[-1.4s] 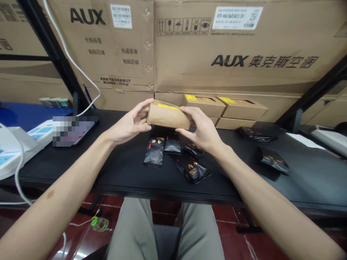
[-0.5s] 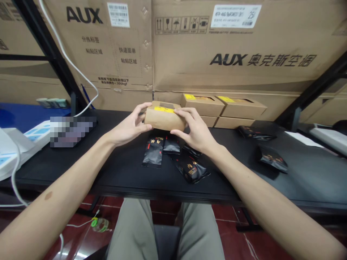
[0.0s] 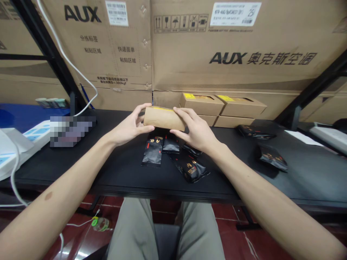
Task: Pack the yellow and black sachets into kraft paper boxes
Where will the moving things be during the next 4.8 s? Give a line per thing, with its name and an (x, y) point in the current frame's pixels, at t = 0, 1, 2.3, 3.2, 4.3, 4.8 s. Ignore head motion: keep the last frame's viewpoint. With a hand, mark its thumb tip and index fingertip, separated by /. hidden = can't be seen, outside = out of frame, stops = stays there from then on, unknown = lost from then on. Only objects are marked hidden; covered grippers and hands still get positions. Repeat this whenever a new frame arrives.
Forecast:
kraft paper box with window and yellow label: (164, 118) (164, 119) (161, 118) (164, 111) (115, 115) (120, 114)
left hand: (156, 129)/(153, 105) (156, 129)/(153, 105) (155, 126)/(150, 106) (155, 121)/(149, 101) (123, 133)/(109, 117) (125, 135)/(111, 121)
right hand: (171, 131)/(171, 108) (172, 131)/(170, 109) (173, 129)/(166, 114) (174, 126)/(178, 108) (176, 128)/(175, 126) (149, 159)/(152, 142)

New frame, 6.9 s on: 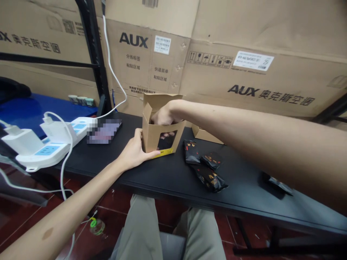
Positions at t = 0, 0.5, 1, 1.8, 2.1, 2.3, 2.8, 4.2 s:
kraft paper box with window and yellow label: (163, 130) (163, 130) (164, 129) (164, 130) (163, 131) (161, 132) (159, 129) (157, 126)
black sachet: (191, 152) (191, 152) (191, 152) (191, 152) (191, 152) (191, 152) (190, 151) (186, 141)
right hand: (158, 133)/(159, 135) (159, 137)/(162, 139) (156, 108)/(167, 109) unknown

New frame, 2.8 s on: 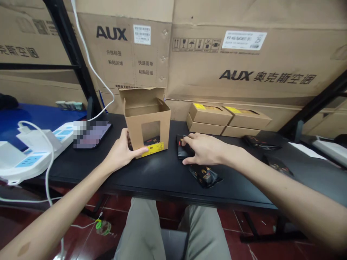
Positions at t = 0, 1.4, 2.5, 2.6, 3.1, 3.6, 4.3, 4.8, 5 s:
black sachet: (183, 147) (180, 137) (176, 100) (163, 101) (153, 133) (157, 133) (153, 135) (152, 138) (152, 138)
right hand: (184, 160)/(184, 146) (192, 139)/(190, 126) (199, 104)/(199, 109) (177, 100)/(175, 104) (134, 110)/(143, 109) (129, 83)/(148, 93) (131, 118)/(144, 118) (210, 150)/(203, 147) (217, 159)/(206, 150)

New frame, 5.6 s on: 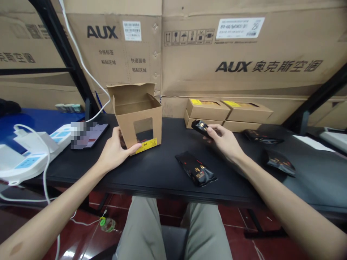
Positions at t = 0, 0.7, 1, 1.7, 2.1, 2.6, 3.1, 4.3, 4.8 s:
black sachet: (202, 129) (193, 142) (192, 136) (204, 126) (212, 120) (200, 125) (141, 96) (146, 133) (145, 132)
right hand: (204, 127)/(203, 129) (194, 146)/(190, 140) (196, 141)/(193, 136) (204, 132)/(203, 128) (211, 127)/(216, 122) (206, 120)/(208, 122) (141, 86)/(141, 85) (127, 123)/(128, 130) (154, 108)/(160, 110)

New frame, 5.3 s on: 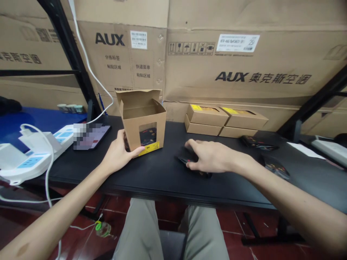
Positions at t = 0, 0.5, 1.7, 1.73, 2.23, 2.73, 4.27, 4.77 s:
black sachet: (191, 160) (210, 128) (209, 125) (209, 125) (209, 126) (208, 126) (148, 132) (149, 134)
right hand: (187, 162)/(187, 147) (201, 131)/(213, 121) (219, 121)/(220, 123) (218, 121)/(219, 124) (218, 123)/(221, 123) (216, 127)/(223, 126) (129, 106)/(131, 103) unknown

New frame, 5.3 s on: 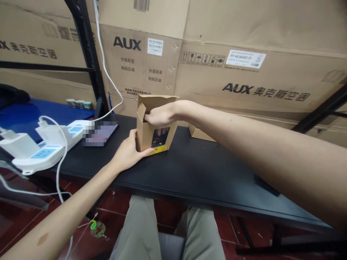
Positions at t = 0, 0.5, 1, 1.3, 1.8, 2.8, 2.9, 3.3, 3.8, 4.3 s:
black sachet: (278, 178) (278, 178) (278, 178) (260, 180) (235, 169) stops
black sachet: (255, 152) (255, 152) (251, 150) (237, 150) (219, 146) (219, 146) (219, 146) (219, 146) hidden hidden
black sachet: (270, 157) (270, 157) (270, 157) (270, 157) (271, 155) (243, 147) (251, 143) (223, 131) (213, 143) (214, 144)
right hand: (145, 122)/(153, 132) (204, 113)/(199, 113) (251, 152)/(255, 150) (237, 153)/(239, 150) (244, 143)/(249, 147) (246, 150)/(248, 148) (253, 145)/(253, 145) (217, 132)/(216, 136) (210, 135)/(215, 143) (213, 135)/(213, 140)

